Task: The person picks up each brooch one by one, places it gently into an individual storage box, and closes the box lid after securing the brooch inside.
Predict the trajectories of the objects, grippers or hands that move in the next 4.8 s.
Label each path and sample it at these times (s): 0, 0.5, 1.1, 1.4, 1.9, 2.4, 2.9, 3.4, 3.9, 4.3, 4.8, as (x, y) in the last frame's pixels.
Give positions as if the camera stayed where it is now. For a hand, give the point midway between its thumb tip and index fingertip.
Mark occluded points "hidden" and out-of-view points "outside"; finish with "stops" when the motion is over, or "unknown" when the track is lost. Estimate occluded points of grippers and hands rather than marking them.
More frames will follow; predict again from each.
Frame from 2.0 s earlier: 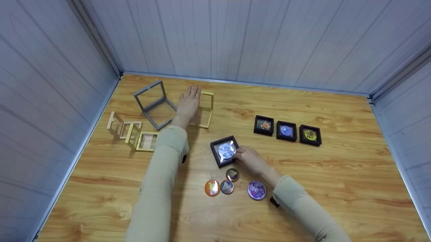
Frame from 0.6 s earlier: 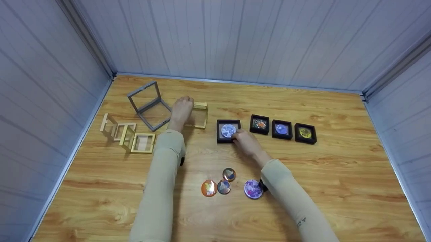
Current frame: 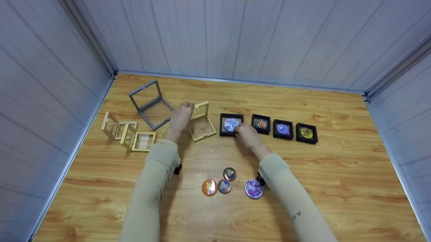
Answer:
large yellow hinged display box: (201, 124) (205, 130) (209, 139) (210, 141) (212, 145) stops
left hand: (189, 107) (191, 115) (195, 124) (196, 128) (199, 131) stops
right hand: (233, 133) (234, 129) (235, 128) (234, 125) (236, 131) (240, 158) (244, 178) (247, 187) stops

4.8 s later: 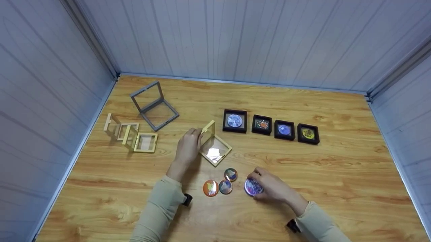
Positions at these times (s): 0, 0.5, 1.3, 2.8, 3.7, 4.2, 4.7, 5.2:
round purple brooch: (254, 187) (245, 174) (223, 150) (214, 149) stops
left hand: (200, 131) (200, 131) (200, 131) (201, 132) (207, 137) (216, 149) (218, 157) (217, 160)
right hand: (248, 186) (240, 173) (219, 150) (210, 148) (225, 149) stops

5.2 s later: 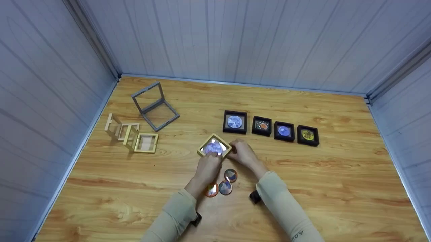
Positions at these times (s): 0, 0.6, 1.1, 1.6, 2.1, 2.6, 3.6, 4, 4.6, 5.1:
large yellow hinged display box: (215, 149) (214, 149) (215, 150) (222, 151) (236, 154) (250, 159) (279, 168) (287, 169) (300, 169) (306, 167)
round purple brooch: (214, 149) (214, 149) (215, 150) (222, 151) (236, 154) (249, 159) (277, 168) (286, 168) (298, 169) (305, 167)
gray hinged display box: (156, 108) (156, 108) (156, 108) (156, 108) (156, 108) (156, 108) (158, 111) (163, 112) (175, 119) (184, 127)
left hand: (217, 160) (219, 158) (201, 146) (175, 126) (151, 104) (137, 95) (138, 102) (146, 103) (157, 108) (165, 117)
right hand: (225, 150) (223, 151) (219, 157) (224, 159) (237, 164) (250, 169) (278, 179) (286, 179) (298, 179) (304, 177)

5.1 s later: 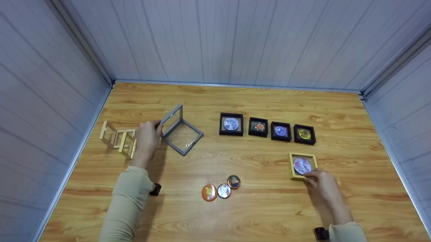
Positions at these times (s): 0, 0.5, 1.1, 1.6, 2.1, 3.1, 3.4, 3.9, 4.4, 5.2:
gray hinged display box: (180, 132) (190, 143) (201, 152) (207, 155) stops
round dark green and orange brooch: (234, 182) (234, 182) (234, 182) (234, 182) (234, 182) (234, 182) (233, 182) (233, 181) (232, 179) (216, 163)
left hand: (160, 122) (169, 132) (180, 141) (186, 144) (188, 146) stops
right hand: (302, 177) (307, 174) (311, 172) (307, 167) (271, 170) (233, 180) (229, 182) (229, 183) (227, 180) (212, 163)

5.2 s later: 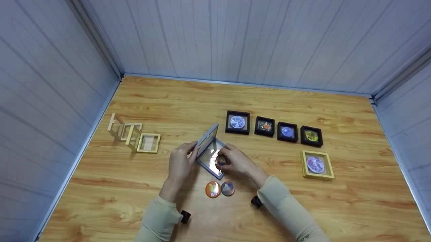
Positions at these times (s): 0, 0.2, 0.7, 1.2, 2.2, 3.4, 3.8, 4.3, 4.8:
left hand: (196, 143) (197, 143) (197, 143) (197, 144) (205, 152) (218, 175) (217, 176) (213, 167) (178, 149)
right hand: (217, 161) (214, 157) (212, 156) (213, 156) (232, 156) (233, 157) (232, 156) (230, 158) (225, 165)

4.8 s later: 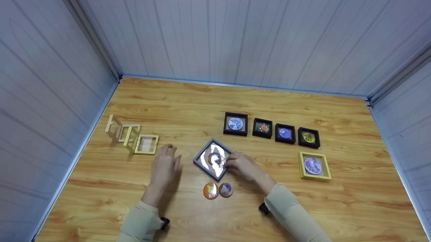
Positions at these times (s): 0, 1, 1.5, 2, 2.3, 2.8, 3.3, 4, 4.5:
gray hinged display box: (215, 159) (230, 160) (241, 163) (250, 165) (256, 165) (265, 165) (272, 165) (280, 164) (282, 164)
round dark green and orange brooch: (215, 159) (230, 159) (241, 162) (250, 164) (256, 165) (265, 164) (271, 164) (279, 164) (282, 164)
small yellow hinged display box: (141, 142) (142, 142) (143, 145) (154, 147) (163, 149) (180, 150) (196, 153) (210, 155) (216, 156)
left hand: (176, 150) (123, 143) (123, 143) (134, 142) (145, 142) (162, 142) (180, 142) (195, 141) (202, 142)
right hand: (223, 167) (236, 169) (247, 174) (255, 176) (260, 177) (266, 178) (271, 178) (277, 176) (278, 175)

